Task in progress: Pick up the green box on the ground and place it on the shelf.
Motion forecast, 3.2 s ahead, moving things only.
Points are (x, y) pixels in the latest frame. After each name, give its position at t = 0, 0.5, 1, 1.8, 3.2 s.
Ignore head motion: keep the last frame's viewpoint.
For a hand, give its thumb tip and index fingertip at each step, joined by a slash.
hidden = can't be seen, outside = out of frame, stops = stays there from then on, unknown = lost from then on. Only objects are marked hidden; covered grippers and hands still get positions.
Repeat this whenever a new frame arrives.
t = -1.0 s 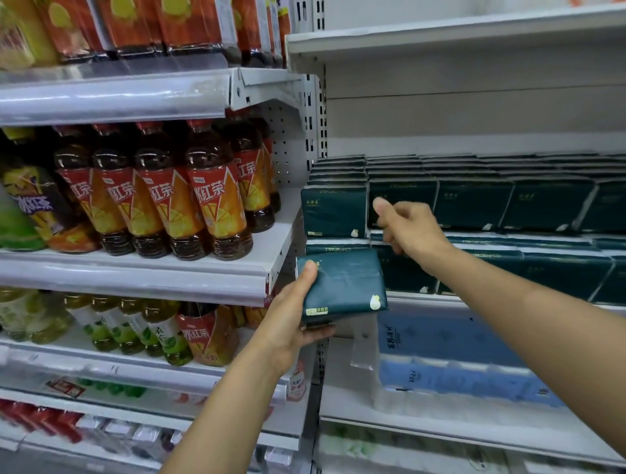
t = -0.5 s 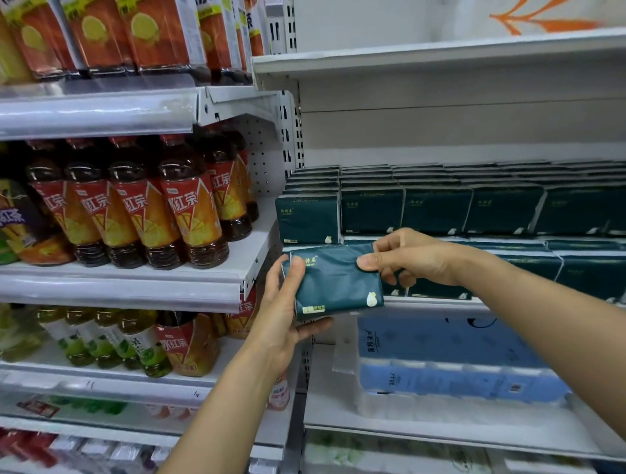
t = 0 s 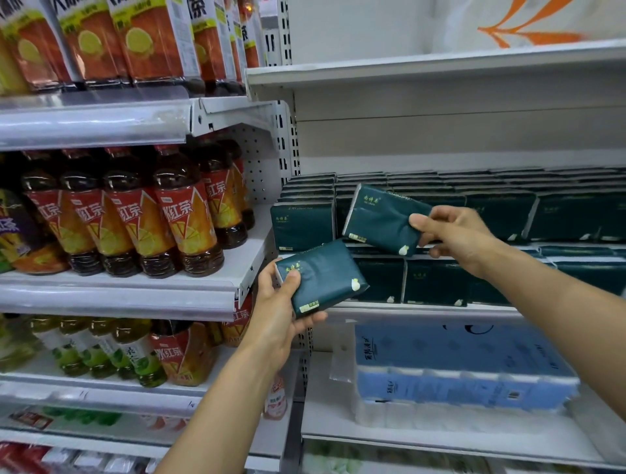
dark green tissue pack: (385, 221) (368, 226) (366, 227) (374, 219) (374, 219)
dark green tissue pack: (321, 278) (320, 277) (324, 277) (364, 261) (435, 226)
left hand: (298, 271)/(295, 259) (297, 270)/(293, 256) (302, 270)/(298, 256) (347, 253)/(329, 230) (324, 222)/(261, 199)
right hand: (408, 219)/(418, 226) (391, 218)/(396, 211) (385, 219)/(396, 212) (390, 230)/(397, 254) (453, 222)/(471, 212)

